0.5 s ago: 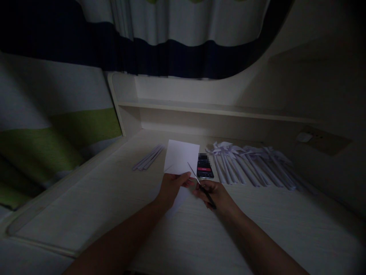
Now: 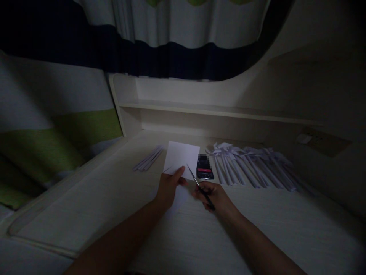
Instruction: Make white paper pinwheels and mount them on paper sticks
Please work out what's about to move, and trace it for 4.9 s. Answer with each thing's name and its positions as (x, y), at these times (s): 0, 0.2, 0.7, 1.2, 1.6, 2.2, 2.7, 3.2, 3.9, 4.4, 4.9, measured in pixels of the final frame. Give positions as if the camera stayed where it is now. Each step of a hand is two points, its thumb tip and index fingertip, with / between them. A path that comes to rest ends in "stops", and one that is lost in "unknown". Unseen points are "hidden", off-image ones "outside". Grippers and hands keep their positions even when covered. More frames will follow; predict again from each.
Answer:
white paper square: (182, 160) (182, 160) (182, 160) (182, 161) (188, 167) (202, 168) (178, 158) stops
black-handled scissors: (201, 189) (200, 189) (200, 189) (199, 189) (221, 176) (230, 171) (207, 179) (199, 189) stops
left hand: (184, 169)/(184, 178) (184, 169)/(185, 177) (184, 169)/(185, 178) (184, 168)/(185, 172) (186, 173)/(186, 172) (192, 175)/(195, 176) (187, 170)/(189, 176) stops
right hand: (192, 194)/(197, 193) (191, 194)/(195, 192) (191, 193)/(195, 192) (191, 194)/(194, 192) (210, 174)/(209, 174) (217, 174)/(221, 169) (199, 183)/(199, 177) (193, 195)/(191, 188) stops

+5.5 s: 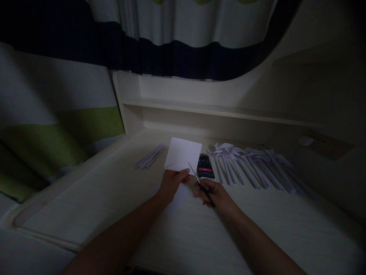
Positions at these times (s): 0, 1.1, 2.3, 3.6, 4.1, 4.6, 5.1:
white paper square: (184, 156) (183, 158) (202, 170) (179, 155) (180, 156) (179, 155) (183, 158)
black-handled scissors: (201, 186) (201, 186) (229, 170) (200, 188) stops
right hand: (194, 191)/(195, 187) (193, 192)/(196, 190) (217, 175)/(222, 166) (195, 194)/(192, 186) stops

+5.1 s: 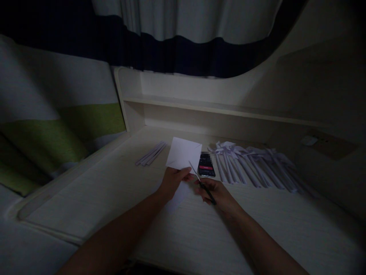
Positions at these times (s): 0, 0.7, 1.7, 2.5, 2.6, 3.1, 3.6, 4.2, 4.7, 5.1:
white paper square: (184, 155) (185, 157) (185, 158) (173, 158) (175, 158) (180, 163) (199, 181) stops
black-handled scissors: (202, 184) (202, 184) (205, 184) (202, 190) (201, 192) (204, 197) (211, 202) stops
left hand: (191, 168)/(192, 174) (192, 169)/(192, 173) (173, 154)/(178, 154) (171, 155)/(170, 153) (173, 156)/(172, 154) (179, 160)/(179, 159) (196, 176)/(199, 175) (196, 177)/(199, 173) (197, 180)/(198, 173) (197, 181)/(197, 174)
right hand: (196, 190)/(195, 184) (196, 190)/(197, 188) (198, 190)/(200, 189) (204, 195)/(203, 190) (204, 196)/(203, 191) (211, 194)/(206, 193) (210, 172)/(210, 175) (207, 184)/(202, 179) (206, 185)/(200, 180) (209, 174)/(209, 178)

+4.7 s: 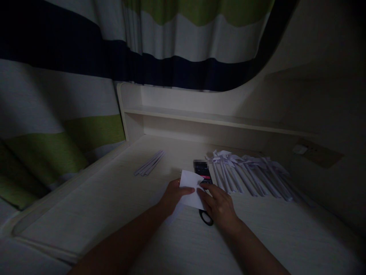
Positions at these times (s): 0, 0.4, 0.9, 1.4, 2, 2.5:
white paper square: (193, 189) (195, 189) (197, 191) (197, 193) (196, 203) (195, 204)
left hand: (195, 190)/(196, 183) (195, 191)/(195, 184) (197, 193)/(195, 184) (196, 194)/(194, 184) (196, 203)/(199, 192) (195, 203)/(198, 194)
right hand: (203, 195)/(197, 191) (206, 185)/(206, 188) (200, 192)/(203, 194) (209, 183)/(206, 182) (206, 194)/(201, 193) (204, 201)/(197, 201)

